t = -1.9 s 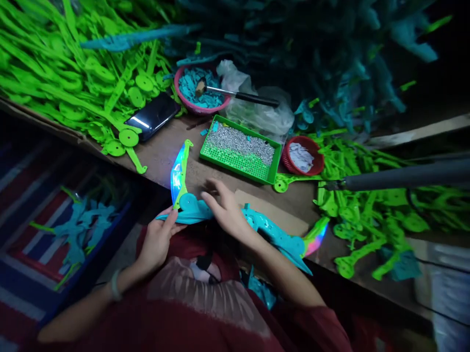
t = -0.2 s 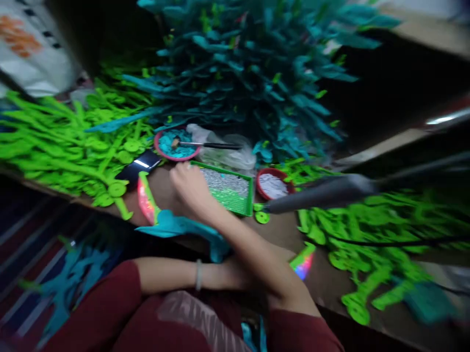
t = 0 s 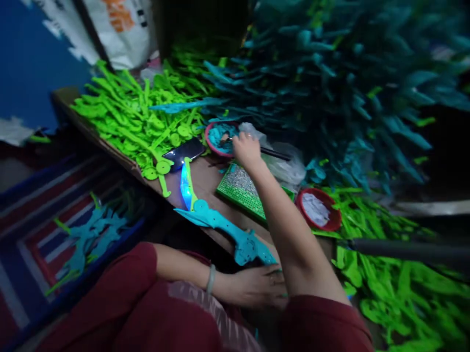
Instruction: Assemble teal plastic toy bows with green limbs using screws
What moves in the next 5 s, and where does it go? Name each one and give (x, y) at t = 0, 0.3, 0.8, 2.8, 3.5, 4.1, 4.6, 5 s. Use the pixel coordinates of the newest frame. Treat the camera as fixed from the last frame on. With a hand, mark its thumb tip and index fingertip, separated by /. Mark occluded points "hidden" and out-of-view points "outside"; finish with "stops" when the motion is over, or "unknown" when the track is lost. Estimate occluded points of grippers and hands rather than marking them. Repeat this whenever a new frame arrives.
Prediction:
teal toy bow with green light-up limbs: (246, 246) (240, 251) (252, 269) (254, 262) (256, 253) (258, 255) (258, 255) (252, 253)
small hammer with black handle: (253, 148) (252, 138) (212, 177) (272, 240) outside outside outside (385, 342)
left hand: (274, 299)/(287, 297) (238, 256)/(247, 245) (249, 270)/(253, 266) (244, 261)/(252, 261) (268, 275)/(282, 267) (268, 274)/(283, 264) (268, 270)/(286, 265) (258, 267)/(280, 266)
right hand: (240, 146)/(238, 145) (240, 134)/(239, 135) (199, 179)/(195, 168) (260, 243)/(252, 217) outside outside outside (399, 346)/(399, 330)

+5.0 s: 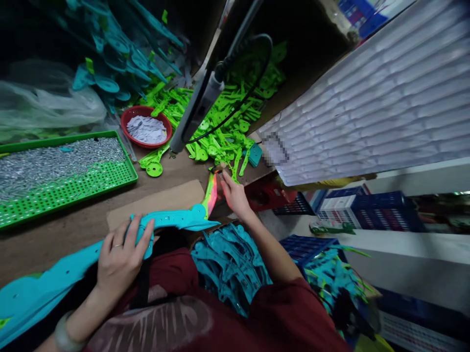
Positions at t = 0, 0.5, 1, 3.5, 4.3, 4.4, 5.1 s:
teal toy bow with green light-up limbs: (126, 241) (129, 241) (122, 215) (99, 247) (107, 246) (101, 246) (97, 244)
small hammer with black handle: (226, 183) (191, 192) (151, 182) stops
left hand: (148, 237)/(154, 220) (144, 239)/(148, 222) (137, 219)/(132, 207) (149, 240)/(157, 222) (161, 254)/(173, 247) (141, 268)/(147, 262) (131, 234)/(119, 223)
right hand: (227, 181)/(225, 171) (176, 196)/(159, 186) (193, 209)/(189, 199) unknown

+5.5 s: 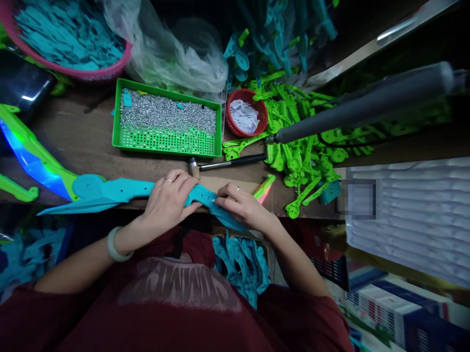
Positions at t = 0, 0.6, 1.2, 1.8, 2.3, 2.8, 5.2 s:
teal toy bow with green light-up limbs: (173, 194) (173, 195) (173, 197) (181, 201) (186, 197) (170, 188) hidden
left hand: (198, 202)/(197, 184) (199, 206)/(194, 191) (201, 209)/(193, 191) (215, 217)/(224, 210) (238, 205)/(242, 195) (173, 218)/(183, 189) outside/(50, 261)
right hand: (222, 204)/(213, 204) (216, 209)/(209, 206) (215, 213)/(207, 209) (231, 237)/(231, 232) (266, 220)/(268, 213) (260, 206)/(285, 181) (238, 252)/(214, 218)

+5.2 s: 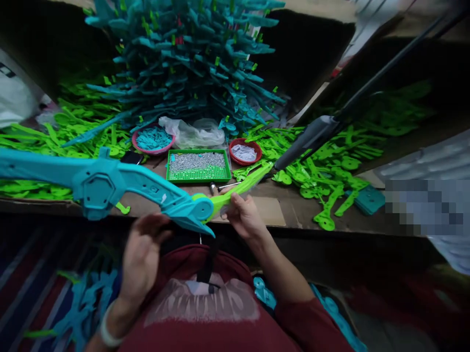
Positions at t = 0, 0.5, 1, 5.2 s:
teal toy bow with green light-up limbs: (98, 185) (138, 195) (144, 191) hidden
small hammer with black handle: (229, 186) (229, 186) (229, 186) (209, 202)
left hand: (149, 226)/(156, 210) (200, 212)/(196, 207) (204, 210)/(195, 206) unknown
right hand: (231, 194)/(223, 193) (229, 189)/(225, 191) (236, 193)/(228, 190) (221, 203)/(214, 201)

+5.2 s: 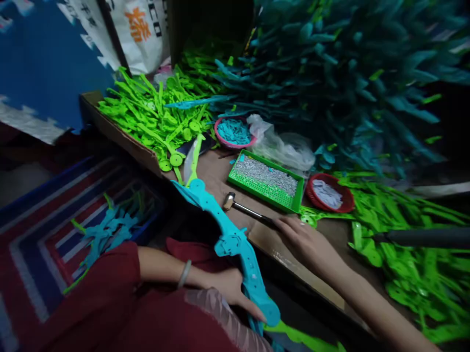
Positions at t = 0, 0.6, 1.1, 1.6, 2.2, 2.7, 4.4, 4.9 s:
teal toy bow with green light-up limbs: hidden (239, 257) (234, 254) (240, 271) (243, 275) (220, 265) hidden hidden
small hammer with black handle: (264, 219) (242, 205) (230, 222) (239, 222) (251, 226) (243, 203) hidden (257, 200)
right hand: (281, 230)/(271, 222) (243, 212)/(232, 194) (232, 224)/(222, 204) (240, 227)/(229, 207) (248, 225)/(236, 205) (252, 208)/(231, 200) outside outside

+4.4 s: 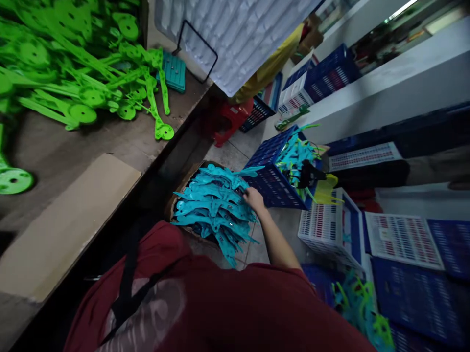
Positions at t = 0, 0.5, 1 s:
right hand: (237, 197)/(240, 193) (231, 211)/(233, 204) (233, 199)/(237, 196)

